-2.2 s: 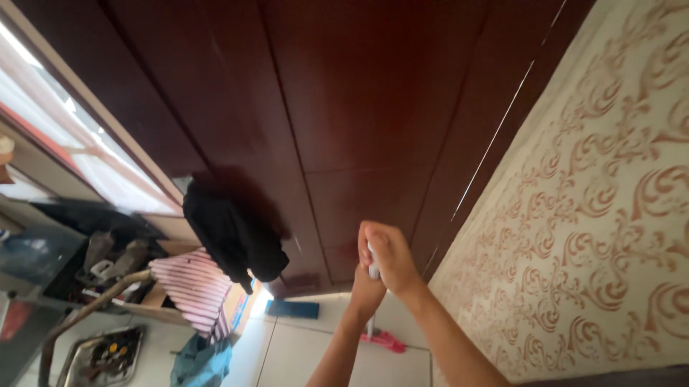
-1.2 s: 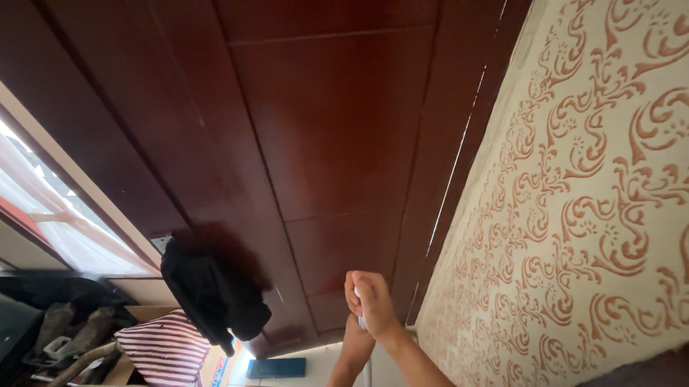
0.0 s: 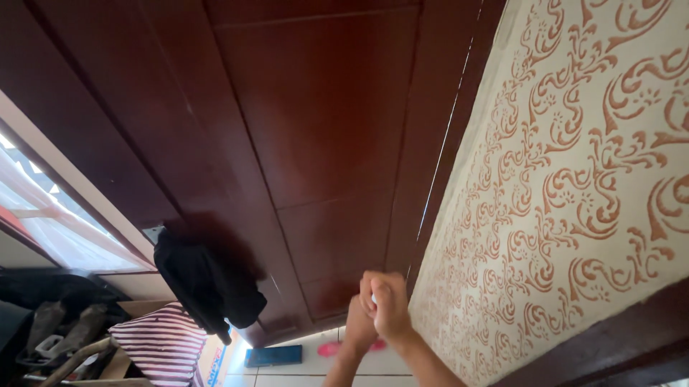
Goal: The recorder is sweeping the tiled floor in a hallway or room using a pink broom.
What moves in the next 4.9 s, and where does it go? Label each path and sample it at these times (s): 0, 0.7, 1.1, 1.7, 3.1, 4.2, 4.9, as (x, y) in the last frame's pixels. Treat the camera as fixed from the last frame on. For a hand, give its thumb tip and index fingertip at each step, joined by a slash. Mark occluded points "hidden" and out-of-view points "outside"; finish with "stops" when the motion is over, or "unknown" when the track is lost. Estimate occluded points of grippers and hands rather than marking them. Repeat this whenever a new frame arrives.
pink broom with a white handle: (332, 349) (334, 359) (385, 361) (385, 340) (328, 343) (298, 349) outside
left hand: (388, 302)/(381, 306) (382, 302)/(375, 306) (394, 290)/(390, 294) (389, 287)/(382, 285) (378, 301)/(366, 286) (314, 355)/(309, 351) (352, 334)/(349, 309)
right hand: (376, 274)/(376, 302) (367, 274)/(370, 301) (370, 254)/(376, 283) (370, 262)/(376, 293) (354, 277)/(360, 305) (310, 290)/(307, 308) (297, 273)/(307, 298)

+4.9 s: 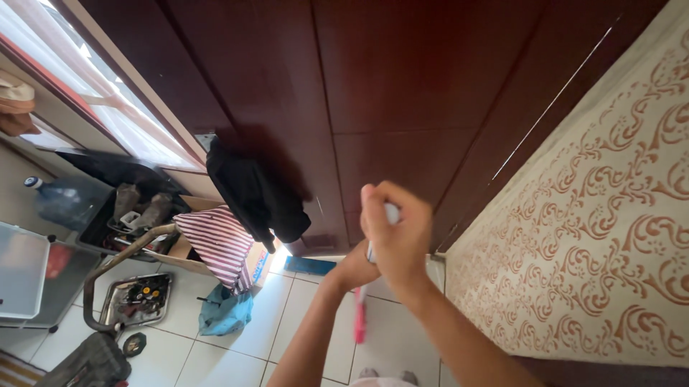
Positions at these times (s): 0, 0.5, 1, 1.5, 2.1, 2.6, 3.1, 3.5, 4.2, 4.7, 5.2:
pink broom with a white handle: (361, 306) (268, 300) (352, 332) (261, 340) (384, 322) outside (213, 376) (304, 365) (214, 346) outside (363, 365)
left hand: (395, 261)/(396, 237) (328, 276)/(325, 266) (389, 268)/(378, 259) (331, 284)/(327, 281) (405, 265)/(395, 244) (288, 308)/(282, 305) (290, 301)/(290, 302) (335, 289)/(334, 279) (244, 323)/(245, 333) (294, 306)/(294, 316) (376, 322)/(375, 322)
right hand: (363, 192)/(369, 220) (323, 244)/(327, 263) (353, 215)/(365, 242) (324, 237)/(329, 258) (339, 234)/(354, 252) (259, 259)/(263, 282) (226, 280)/(245, 296) (252, 281)/(275, 293) (149, 310)/(156, 314) (233, 292)/(239, 306) (316, 367)/(346, 384)

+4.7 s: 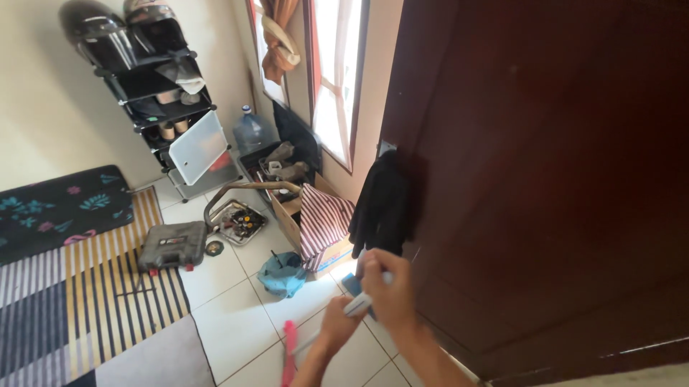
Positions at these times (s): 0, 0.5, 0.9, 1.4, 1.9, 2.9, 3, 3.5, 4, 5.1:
pink broom with a white handle: (301, 347) outside outside outside outside outside outside outside outside outside
left hand: (365, 310)/(359, 318) (436, 377)/(432, 377) outside outside outside outside outside outside outside (303, 383)/(300, 378)
right hand: (368, 259)/(362, 271) (430, 343)/(438, 377) outside outside outside outside outside outside outside outside

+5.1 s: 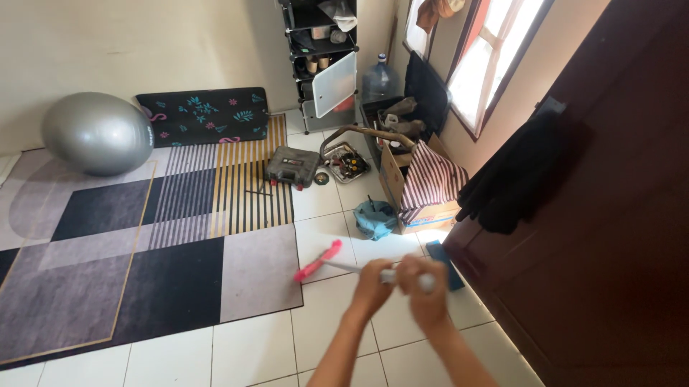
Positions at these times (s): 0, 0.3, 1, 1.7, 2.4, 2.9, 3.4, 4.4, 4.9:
pink broom with a white handle: (339, 266) (333, 256) (294, 203) (287, 132) (308, 73) (307, 68) (305, 71) (293, 82) (295, 98)
left hand: (397, 276)/(395, 273) (382, 267)/(380, 268) (344, 203)/(342, 208) (321, 156)/(320, 159) (344, 100)/(341, 106) (337, 105)/(334, 107) (328, 102)/(322, 107) (316, 118)/(309, 123) (327, 123)/(325, 129)
right hand: (413, 263)/(409, 284) (379, 253)/(380, 274) (325, 155)/(324, 171) (296, 117)/(298, 121) (329, 51)/(329, 66) (323, 57)/(319, 76) (310, 60)/(303, 74) (306, 79)/(298, 91) (316, 69)/(312, 80)

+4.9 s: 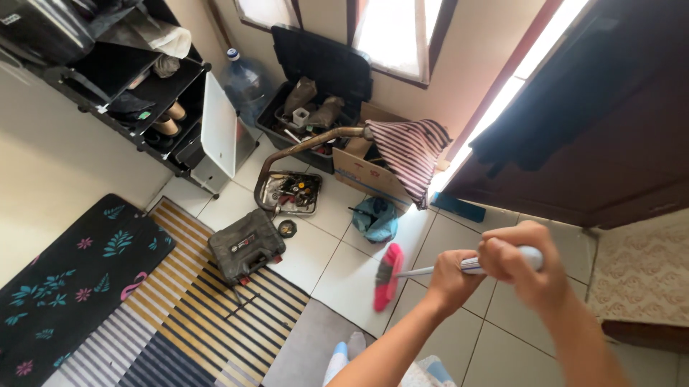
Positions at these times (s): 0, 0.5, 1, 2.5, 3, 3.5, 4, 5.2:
pink broom with a white handle: (411, 273) (440, 292) (564, 272) outside outside outside stops
left hand: (486, 265)/(476, 269) (549, 298)/(531, 311) (589, 312)/(565, 314) outside outside outside outside outside
right hand: (498, 243)/(516, 266) (672, 314)/(671, 349) (608, 340)/(605, 347) outside outside outside outside outside

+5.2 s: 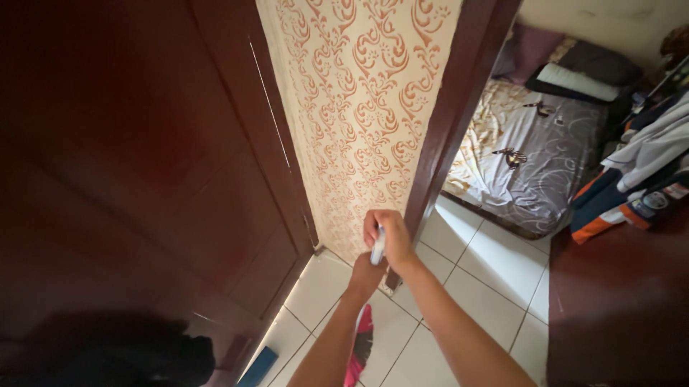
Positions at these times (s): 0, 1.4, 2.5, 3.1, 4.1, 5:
pink broom with a white handle: (361, 339) (389, 339) (317, 259) (279, 267) (277, 270) (275, 285)
left hand: (389, 260)/(386, 262) (392, 271)/(387, 256) (362, 259)/(359, 254) (327, 255)/(320, 251) (329, 239)/(329, 240) (355, 262)/(348, 264)
right hand: (379, 213)/(380, 237) (353, 245)/(348, 256) (337, 220)/(339, 234) (302, 237)/(322, 254) (312, 200)/(327, 224) (377, 208)/(374, 231)

